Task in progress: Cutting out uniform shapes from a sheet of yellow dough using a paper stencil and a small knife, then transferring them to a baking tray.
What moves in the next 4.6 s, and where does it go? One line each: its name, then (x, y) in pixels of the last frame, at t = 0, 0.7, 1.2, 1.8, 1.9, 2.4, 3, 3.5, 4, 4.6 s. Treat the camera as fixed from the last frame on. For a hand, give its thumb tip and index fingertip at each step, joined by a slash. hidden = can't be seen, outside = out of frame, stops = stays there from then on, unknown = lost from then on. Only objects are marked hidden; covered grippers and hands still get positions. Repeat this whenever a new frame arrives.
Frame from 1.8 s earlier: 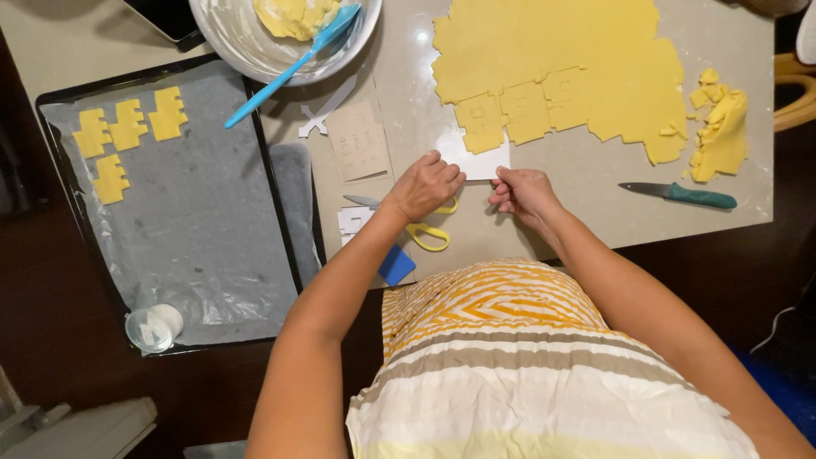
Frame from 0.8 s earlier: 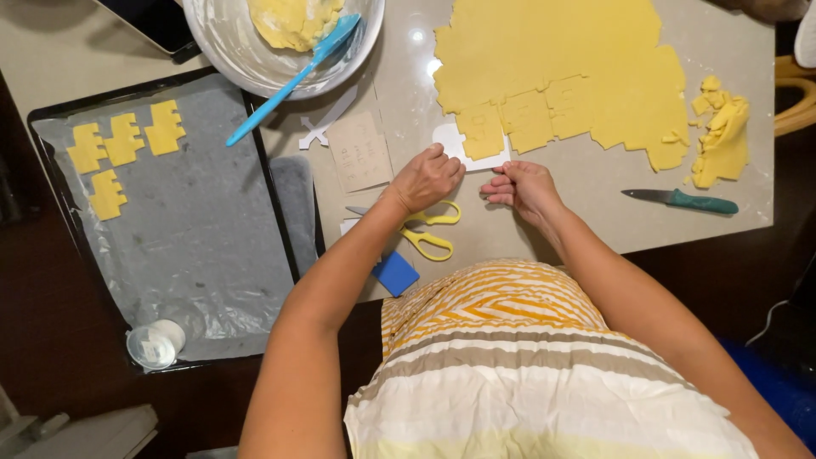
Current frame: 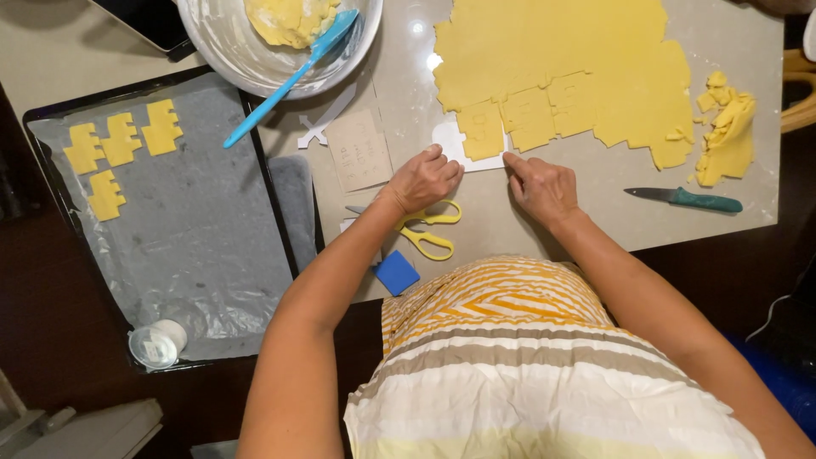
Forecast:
left hand: (450, 174)/(455, 168) (450, 172)/(456, 167) (451, 175)/(457, 166) (457, 175)/(460, 168) (457, 179)/(461, 171) (465, 168)/(468, 149) (447, 145)/(445, 117) (444, 165)/(439, 140) (435, 131)/(412, 117) (432, 133)/(422, 107)
right hand: (515, 176)/(507, 157) (570, 240)/(578, 230) (508, 166)/(502, 175) (514, 163)/(508, 170) (518, 156)/(509, 161) (517, 160)/(508, 158) (520, 162)/(514, 160) (598, 188)/(598, 184) (498, 168)/(500, 155) (508, 156)/(505, 156)

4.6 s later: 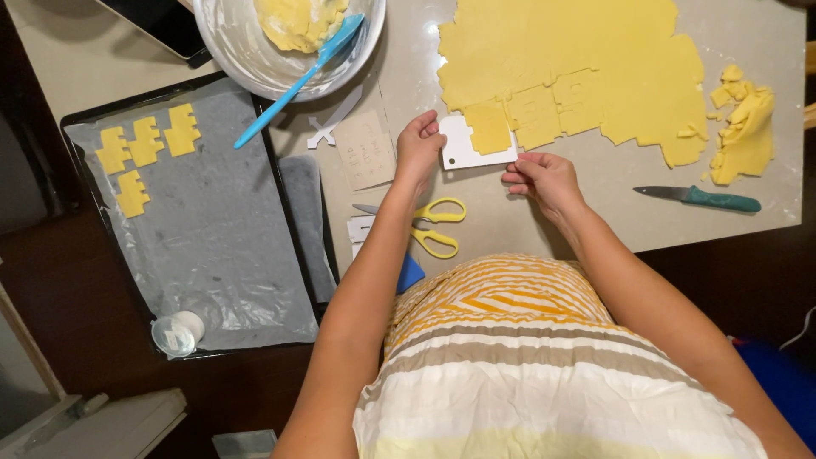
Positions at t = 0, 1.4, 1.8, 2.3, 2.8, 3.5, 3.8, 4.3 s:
white plastic dough scraper: (477, 142) (493, 203) (488, 210) (497, 209) (487, 206) stops
notched yellow dough cutout: (487, 128) (473, 191) (470, 203) (463, 208) (399, 226) (240, 231) (208, 180) (197, 160)
left hand: (443, 139)/(433, 113) (467, 177)/(467, 167) (473, 190)/(467, 179) (473, 196)/(476, 183) (395, 203)/(409, 193) (235, 208)/(258, 202) (184, 154)/(217, 158) (170, 130)/(205, 130)
right hand: (520, 161)/(517, 160) (526, 177)/(517, 169) (519, 183)/(516, 177) (525, 181)/(518, 175) (436, 191)/(417, 185) (274, 212)/(273, 201) (240, 164)/(241, 155) (228, 144)/(231, 135)

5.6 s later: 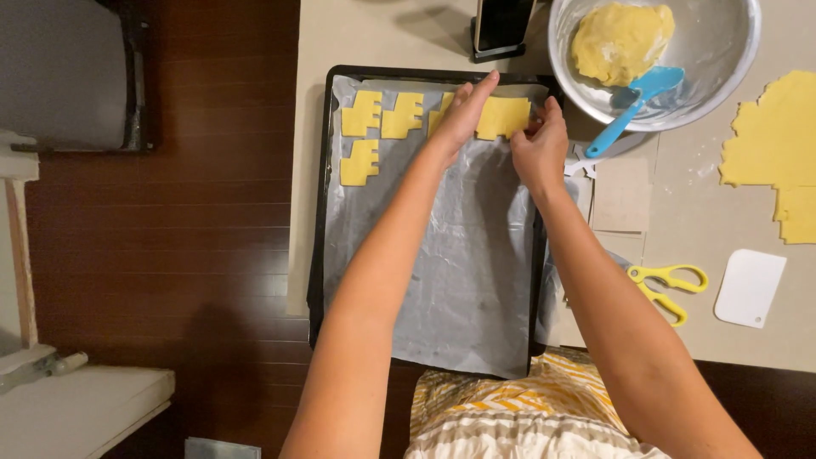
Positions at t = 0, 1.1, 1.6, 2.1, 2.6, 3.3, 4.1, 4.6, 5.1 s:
notched yellow dough cutout: (502, 117) (603, 115) stops
small green-handled knife: hidden outside (807, 298) outside outside outside outside outside outside
left hand: (493, 76)/(467, 82) (541, 183)/(544, 139) (672, 274)/(675, 252) (696, 249)/(705, 217) (703, 211)/(691, 200) (705, 198)/(707, 191) (715, 187)/(716, 186) (719, 185)/(721, 184) (696, 189)/(707, 185)
right hand: (521, 127)/(554, 93) outside (811, 318)/outside (721, 285)/(733, 261) (759, 304)/(765, 293) (794, 314)/(793, 305) outside outside outside

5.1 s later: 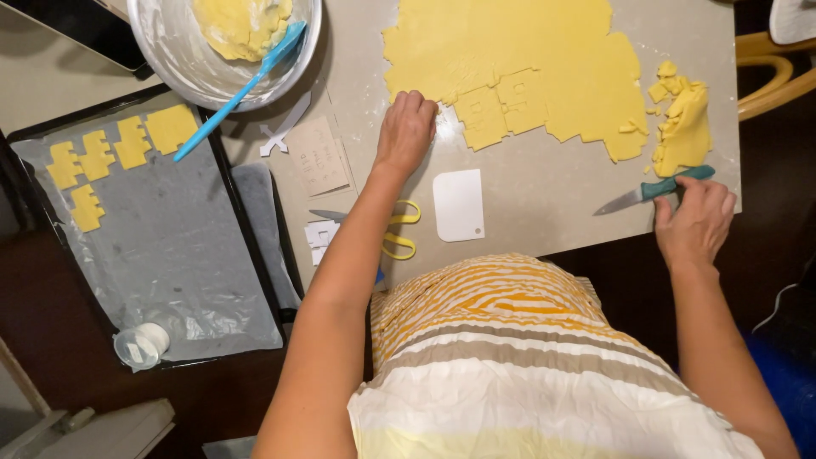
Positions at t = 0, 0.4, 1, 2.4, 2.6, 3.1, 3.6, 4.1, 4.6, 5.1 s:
white plastic dough scraper: (458, 205) (458, 205) (458, 205) (518, 194) (508, 196) (490, 184) (484, 181) (475, 163) (471, 146) (462, 130)
small green-handled knife: (653, 190) (638, 193) (704, 221) (617, 187) stops
left hand: (429, 119)/(431, 113) (439, 117)/(436, 110) (638, 186)/(645, 177) (500, 183)/(489, 161) (484, 211)/(474, 196) (461, 207)/(457, 204) (456, 200)/(453, 195) (449, 181)/(445, 175) (446, 166)/(441, 160) (442, 148)/(438, 143)
right hand: (662, 204)/(683, 191) (648, 204)/(660, 196) (694, 239)/(715, 232) (527, 192)/(528, 186) (531, 196)/(529, 194) (520, 187)/(512, 197) (517, 183)/(509, 193) (509, 161)/(502, 172) (512, 152)/(497, 162) (512, 135)/(499, 141)

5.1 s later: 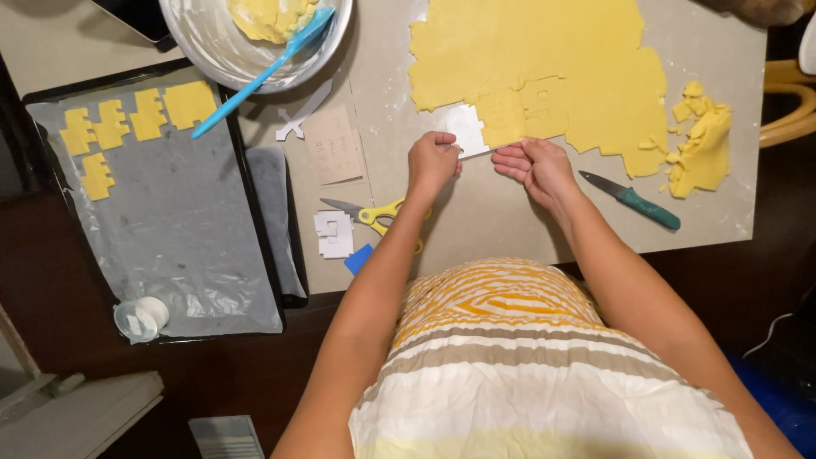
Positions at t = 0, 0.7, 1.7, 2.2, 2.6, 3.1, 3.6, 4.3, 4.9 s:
white plastic dough scraper: (479, 130) (486, 167) (490, 185) (491, 186) (491, 185) (492, 187) stops
notched yellow dough cutout: (501, 117) (505, 162) (507, 180) (507, 180) (507, 180) (507, 181) (507, 182) (505, 182) (506, 190)
small green-handled knife: (629, 198) (640, 197) (541, 200) (542, 201) (542, 199) (545, 199) (542, 202) (558, 202) (645, 211)
left hand: (456, 146)/(452, 141) (456, 187)/(459, 179) (466, 213)/(464, 207) (467, 213)/(465, 207) (467, 212)/(464, 207) (467, 213)/(464, 207) (467, 211)/(464, 207) (466, 213)/(463, 207) (458, 209)/(461, 202)
right hand: (527, 139)/(514, 144) (652, 230)/(667, 207) (546, 223)/(555, 213) (549, 223)/(557, 214) (549, 221)/(556, 216) (550, 223)/(559, 219) (546, 232)/(557, 226) (554, 236)/(568, 220) (650, 236)/(653, 225)

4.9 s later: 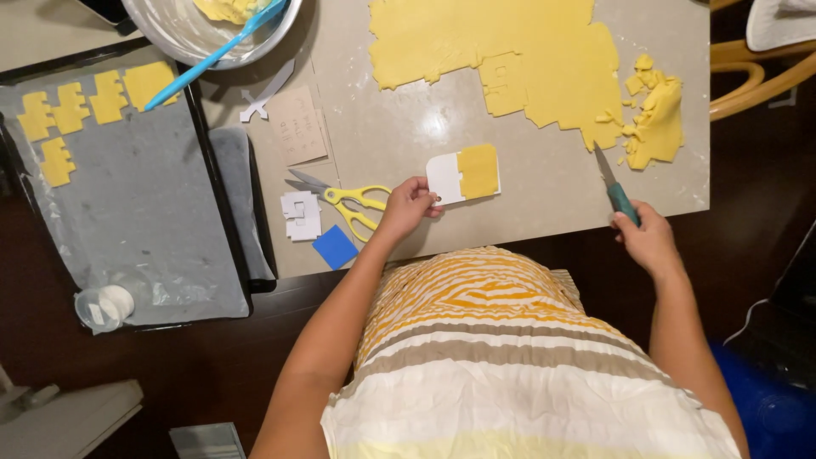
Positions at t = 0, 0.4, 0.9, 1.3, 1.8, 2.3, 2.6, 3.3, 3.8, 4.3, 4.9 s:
white plastic dough scraper: (463, 175) (459, 178) (446, 208) (453, 194) (463, 187) (470, 192) (469, 191) (472, 186) stops
notched yellow dough cutout: (478, 171) (477, 175) (451, 225) (457, 214) (466, 207) (470, 210) (470, 209) (476, 205) stops
small green-handled knife: (615, 190) (593, 176) (575, 183) (558, 194) (573, 190) (663, 160) (663, 147) (562, 204) stops
thin strip of yellow dough: hidden (566, 154) (540, 164) (516, 187) (536, 172) hidden hidden hidden hidden hidden hidden
left hand: (433, 193)/(436, 186) (421, 194)/(427, 185) (420, 181)/(426, 178) (431, 163)/(437, 159) (441, 155)/(448, 151) (448, 160)/(452, 158) (448, 158)/(452, 157) stops
right hand: (619, 213)/(622, 203) (607, 197)/(612, 177) (581, 193)/(582, 174) (571, 206)/(563, 185) (579, 208)/(574, 185) (673, 167)/(655, 179) (674, 156)/(665, 159) (564, 214)/(565, 196) stops

